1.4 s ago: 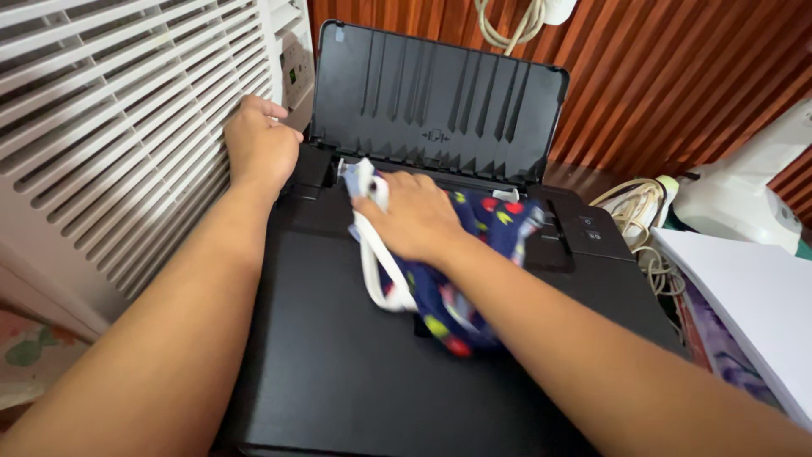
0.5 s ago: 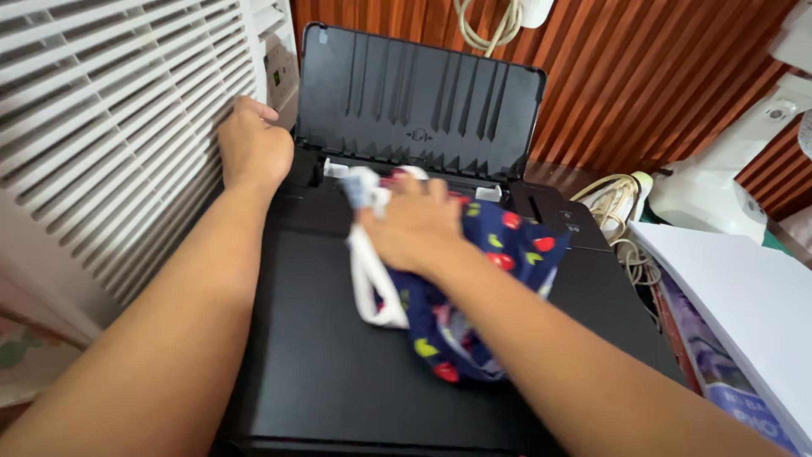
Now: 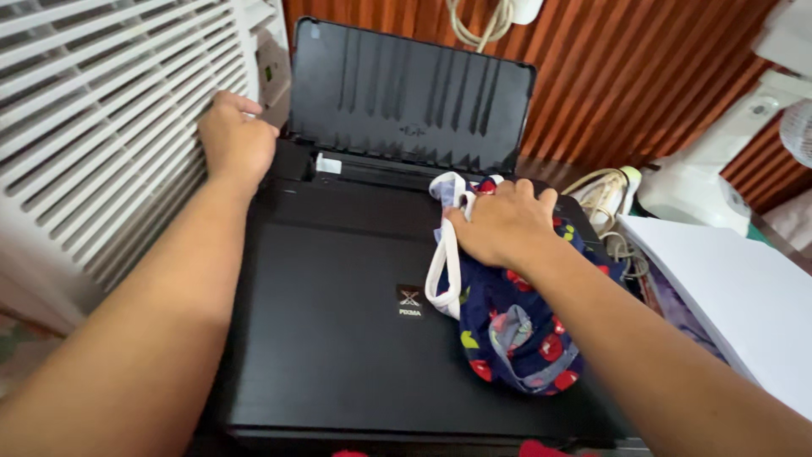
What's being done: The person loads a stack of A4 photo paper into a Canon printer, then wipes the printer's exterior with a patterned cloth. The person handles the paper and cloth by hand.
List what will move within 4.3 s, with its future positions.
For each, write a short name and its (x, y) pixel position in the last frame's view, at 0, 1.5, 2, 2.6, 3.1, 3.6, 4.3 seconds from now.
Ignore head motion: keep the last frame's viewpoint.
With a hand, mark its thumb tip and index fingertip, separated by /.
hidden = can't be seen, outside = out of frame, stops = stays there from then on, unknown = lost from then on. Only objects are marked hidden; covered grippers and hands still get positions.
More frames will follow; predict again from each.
navy cherry-print cloth: (520, 289) (416, 243) (407, 135) (427, 135) (475, 129) (401, 150) (335, 135)
left hand: (260, 129)/(254, 111) (258, 131)/(250, 111) (264, 122)/(260, 105) (274, 126)/(267, 107) (303, 134)/(281, 105) (277, 129)/(286, 104) (277, 128)/(285, 103)
right hand: (446, 212)/(477, 216) (297, 200)/(342, 216) (444, 41)/(457, 25) (437, 59)/(434, 45) (532, 72)/(545, 57) (420, 148)/(422, 119) (343, 104)/(306, 106)

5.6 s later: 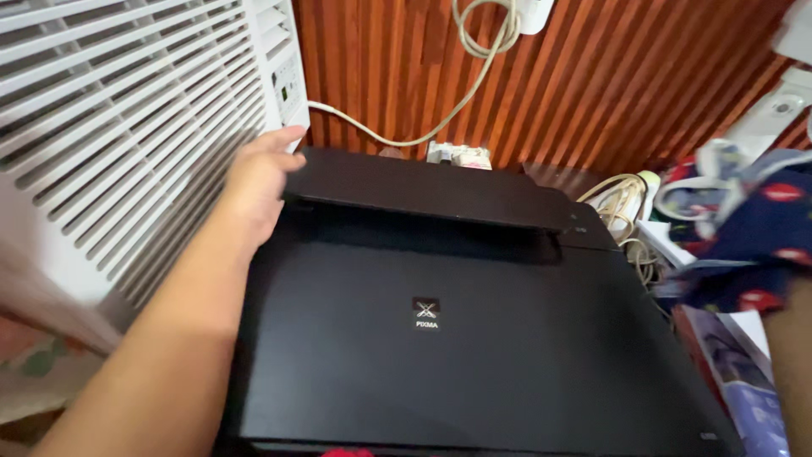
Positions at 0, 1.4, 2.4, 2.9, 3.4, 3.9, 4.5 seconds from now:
navy cherry-print cloth: (738, 228) (528, 232) (352, 354) (308, 378) (590, 290) (559, 421) (309, 452)
black hinged printer paper tray cover: (421, 190) (410, 206) stops
left hand: (303, 141)/(313, 132) (251, 127)/(259, 142) (266, 139)/(272, 148) (297, 183)/(284, 162) (280, 238)/(249, 199) (279, 245)/(248, 200) (254, 224)/(247, 215)
right hand: (523, 161)/(514, 141) (514, 209)/(519, 195) (360, 384)/(392, 274) (259, 356)/(332, 267) (552, 255)/(586, 209) (545, 393)/(598, 309) (278, 418)/(366, 305)

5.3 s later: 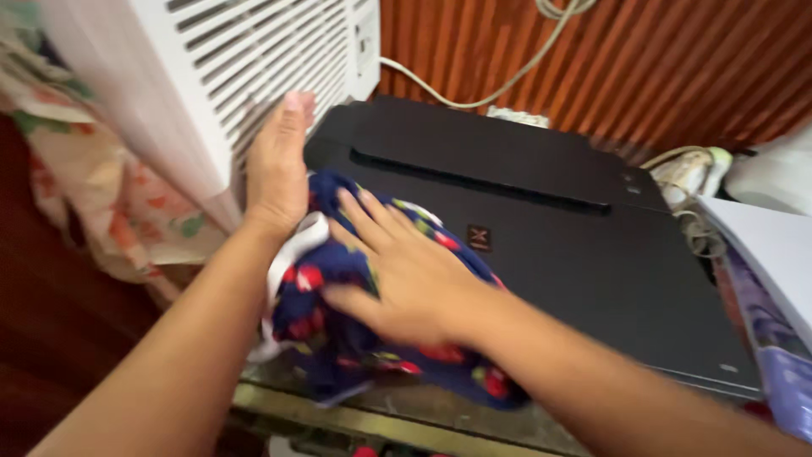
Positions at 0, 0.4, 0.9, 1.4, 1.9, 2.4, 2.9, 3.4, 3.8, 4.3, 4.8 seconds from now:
navy cherry-print cloth: (368, 292) (387, 176) (394, 176) (519, 182) (470, 189) (480, 170) (519, 174) (599, 283) (590, 230) (427, 158) (506, 166)
left hand: (287, 101)/(312, 95) (291, 93)/(316, 100) (301, 114)/(313, 129) (381, 159)/(346, 129) (363, 153)/(338, 136) (372, 168)/(338, 132) (358, 175)/(335, 140) (362, 174)/(341, 140) (369, 174)/(348, 140) (368, 173)/(347, 142) (362, 176)/(334, 141)
right hand: (337, 306)/(340, 218) (351, 153)/(362, 103) (400, 150)/(420, 107) (507, 154)/(559, 137) (452, 163)/(498, 130) (459, 138)/(515, 125) (503, 146)/(529, 126) (578, 248)/(641, 215) (571, 174)/(629, 156) (410, 126)/(459, 103) (490, 136)/(502, 129)

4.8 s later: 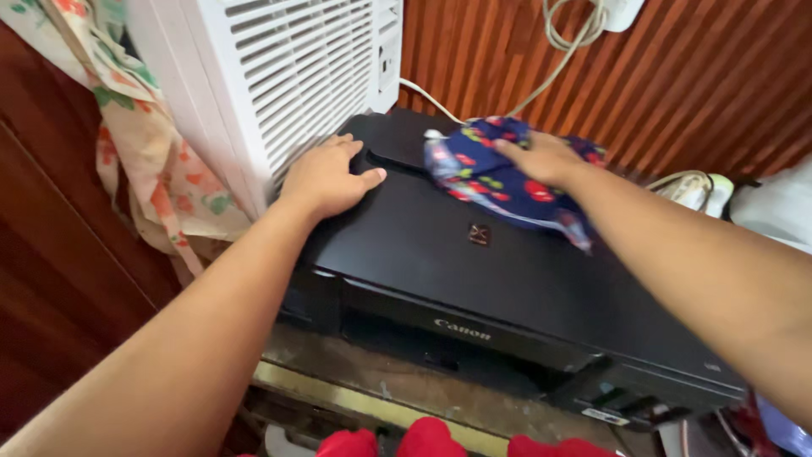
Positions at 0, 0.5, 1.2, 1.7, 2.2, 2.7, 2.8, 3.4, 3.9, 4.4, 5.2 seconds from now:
navy cherry-print cloth: (514, 175) (624, 267) (475, 252) (594, 286) (531, 234) (465, 203) (490, 210) (540, 230) (418, 175) (577, 192) (381, 274)
left hand: (380, 174)/(356, 143) (378, 174)/(356, 145) (375, 178)/(352, 145) (375, 176)/(350, 141) (380, 177)/(355, 143) (378, 174)/(359, 142) (377, 174)/(365, 142) (391, 178)/(378, 146) (378, 175)/(371, 150) (385, 176)/(371, 144) (369, 151)/(361, 152)
right hand: (500, 145)/(512, 141) (607, 236)/(658, 223) (447, 208)/(472, 181) (544, 248)/(563, 187) (478, 211)/(474, 145) (472, 166)/(468, 145) (496, 186)/(491, 162) (540, 200)/(537, 176) (408, 157)/(412, 129) (604, 175)/(605, 160) (365, 256)/(385, 206)

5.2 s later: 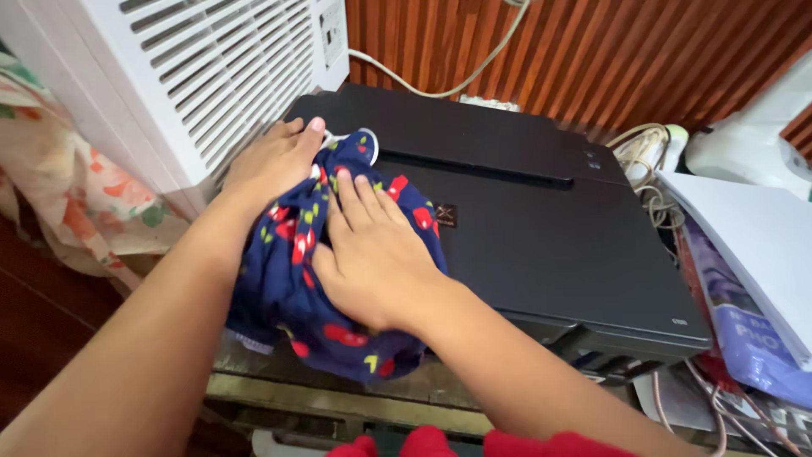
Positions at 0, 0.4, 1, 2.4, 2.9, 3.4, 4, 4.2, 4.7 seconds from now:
navy cherry-print cloth: (336, 260) (584, 282) (545, 156) (348, 115) (342, 223) (590, 271) (286, 253) (379, 259) (589, 296)
left hand: (313, 126)/(308, 128) (326, 157)/(306, 121) (331, 158)/(309, 121) (278, 84)/(271, 78) (259, 88)/(280, 89) (268, 131)/(288, 135) (257, 137)/(270, 127) (287, 165)/(278, 142) (305, 169)/(292, 147)
right hand: (315, 243)/(333, 187) (601, 283)/(614, 231) (551, 118)/(559, 118) (329, 86)/(338, 66) (316, 219)/(313, 172) (598, 343)/(576, 229) (285, 295)/(259, 207) (405, 325)/(380, 229) (597, 365)/(577, 243)

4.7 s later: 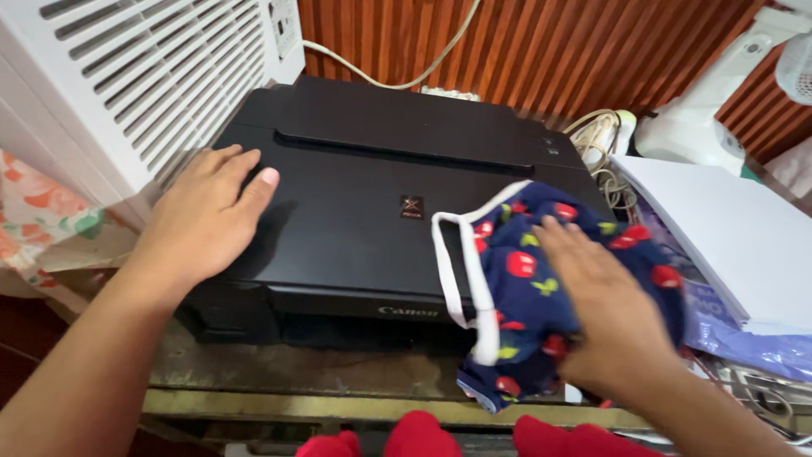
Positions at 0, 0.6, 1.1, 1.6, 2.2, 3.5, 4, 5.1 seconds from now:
navy cherry-print cloth: (558, 286) (334, 275) (551, 284) (512, 172) (576, 259) (516, 160) (553, 227) (553, 240)
left hand: (266, 177)/(250, 154) (250, 176)/(251, 165) (283, 171)/(273, 150) (461, 177)/(448, 151) (460, 184)/(454, 153) (458, 178)/(449, 147) (457, 180)/(451, 148) (458, 185)/(449, 151)
right hand: (570, 352)/(544, 235) (337, 301)/(292, 233) (588, 303)/(587, 217) (509, 144)/(520, 126) (601, 246)/(609, 224) (521, 143)/(530, 126) (525, 237)/(535, 186) (533, 260)/(564, 207)

